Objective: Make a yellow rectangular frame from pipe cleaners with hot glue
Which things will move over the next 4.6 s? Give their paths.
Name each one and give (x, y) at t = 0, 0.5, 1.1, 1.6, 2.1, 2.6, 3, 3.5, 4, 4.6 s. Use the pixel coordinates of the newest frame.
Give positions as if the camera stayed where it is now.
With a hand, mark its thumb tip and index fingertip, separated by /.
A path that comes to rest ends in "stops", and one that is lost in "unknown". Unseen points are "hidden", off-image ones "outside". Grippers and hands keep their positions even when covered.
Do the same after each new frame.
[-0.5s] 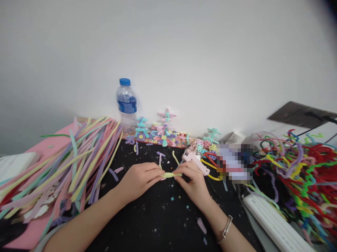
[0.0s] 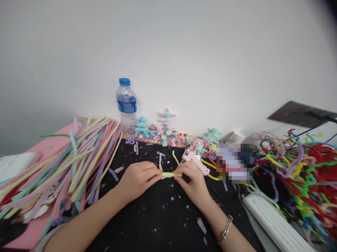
folded yellow pipe cleaner: (168, 175) (169, 174) (169, 174) (169, 173) (169, 173) (168, 178) (168, 179) (169, 176) (170, 173) (165, 160)
left hand: (162, 175)/(162, 176) (161, 174)/(161, 175) (161, 174)/(161, 175) (162, 175)/(163, 173) (160, 174)/(163, 174) (162, 178)/(165, 179) (163, 177)/(166, 179) (161, 176)/(164, 178) (161, 174)/(162, 175) (153, 162)/(156, 164)
right hand: (175, 175)/(174, 176) (176, 174)/(176, 175) (176, 175)/(176, 175) (177, 174)/(176, 175) (178, 172)/(178, 173) (173, 177)/(169, 176) (174, 176)/(171, 179) (177, 174)/(175, 177) (179, 172)/(177, 172) (188, 165)/(186, 166)

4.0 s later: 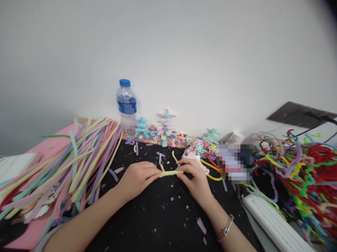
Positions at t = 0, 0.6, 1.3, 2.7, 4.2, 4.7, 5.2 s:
folded yellow pipe cleaner: (170, 173) (165, 160) (165, 159) (172, 171) (164, 172) stops
smartphone: (232, 164) (232, 164) (232, 164) (232, 164) (227, 157) (229, 161) (229, 159)
left hand: (160, 174)/(162, 176) (152, 163)/(155, 164) (154, 163)/(156, 167) (161, 173)/(163, 177) (158, 161)/(158, 160) stops
right hand: (178, 172)/(177, 173) (187, 165)/(186, 167) (184, 166)/(184, 168) (172, 177)/(172, 176) (221, 159)/(221, 148) (228, 168)/(235, 153) (225, 164)/(236, 154)

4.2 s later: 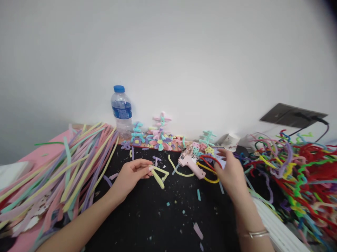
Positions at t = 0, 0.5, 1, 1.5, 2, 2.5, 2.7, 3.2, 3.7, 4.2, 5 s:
folded yellow pipe cleaner: (159, 176) (159, 176) (159, 175) (160, 178) (162, 185) (162, 195) (163, 197) (165, 190) (166, 203) (166, 192) (165, 178)
smartphone: (221, 159) (225, 163) (225, 161) (226, 160) (231, 166) stops
left hand: (153, 166)/(153, 165) (153, 166)/(152, 165) (153, 167)/(152, 165) (154, 167)/(154, 166) (158, 174)/(158, 171) (162, 188)/(163, 183) (163, 191)/(164, 184) (160, 180)/(161, 178) (163, 196)/(164, 187) (163, 188)/(164, 186) (159, 181)/(160, 172)
right hand: (216, 161)/(216, 150) (224, 170)/(231, 154) (221, 166)/(231, 155) (226, 158)/(227, 151) (168, 185)/(165, 188) (175, 175)/(178, 182) (176, 174)/(179, 182) (179, 173)/(180, 181) (177, 175)/(178, 183) (174, 179)/(174, 183) (177, 175)/(176, 177)

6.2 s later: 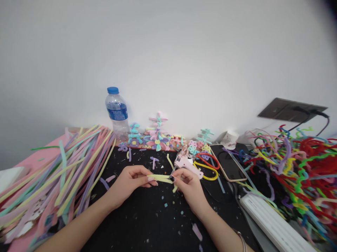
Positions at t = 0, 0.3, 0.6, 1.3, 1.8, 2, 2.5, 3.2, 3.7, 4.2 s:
folded yellow pipe cleaner: (162, 178) (161, 176) (161, 180) (163, 178) (165, 180) (165, 180) (162, 184) (163, 186) (162, 188) (159, 179)
left hand: (153, 177)/(153, 179) (155, 178)/(154, 174) (155, 175)/(154, 178) (150, 176)/(151, 182) (151, 181)/(156, 187) (156, 184)/(158, 183) (157, 183)/(157, 185) (158, 185)/(156, 189) (159, 187)/(160, 193) (157, 180)/(153, 188)
right hand: (171, 177)/(172, 179) (172, 175)/(173, 177) (170, 177)/(172, 180) (171, 176)/(168, 177) (170, 182)/(168, 176) (172, 179)/(170, 175) (171, 178)/(170, 179) (174, 178)/(174, 185) (174, 178)/(167, 177) (174, 177)/(170, 177)

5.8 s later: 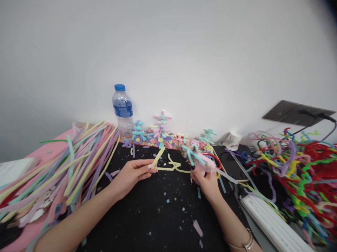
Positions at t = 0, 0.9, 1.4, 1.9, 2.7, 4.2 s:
pink hot glue gun: (199, 160) (181, 173) (183, 171) (186, 169) (189, 167) hidden
right hand: (191, 169)/(189, 163) (178, 180)/(173, 178) (181, 178)/(181, 185) (181, 175)/(175, 173) (183, 172)/(182, 176) unknown

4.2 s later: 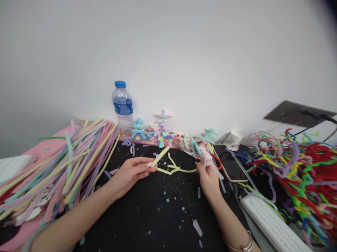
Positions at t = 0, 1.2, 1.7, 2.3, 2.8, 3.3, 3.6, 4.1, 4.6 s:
folded yellow pipe cleaner: (162, 160) (165, 168) (166, 168) (168, 173) stops
left hand: (152, 164)/(153, 160) (156, 168)/(156, 166) (155, 168)/(157, 165) (156, 178)/(161, 178) (157, 180)/(163, 182) (158, 181)/(163, 182) (160, 178)/(163, 177) (160, 181)/(164, 176) (159, 178)/(161, 178)

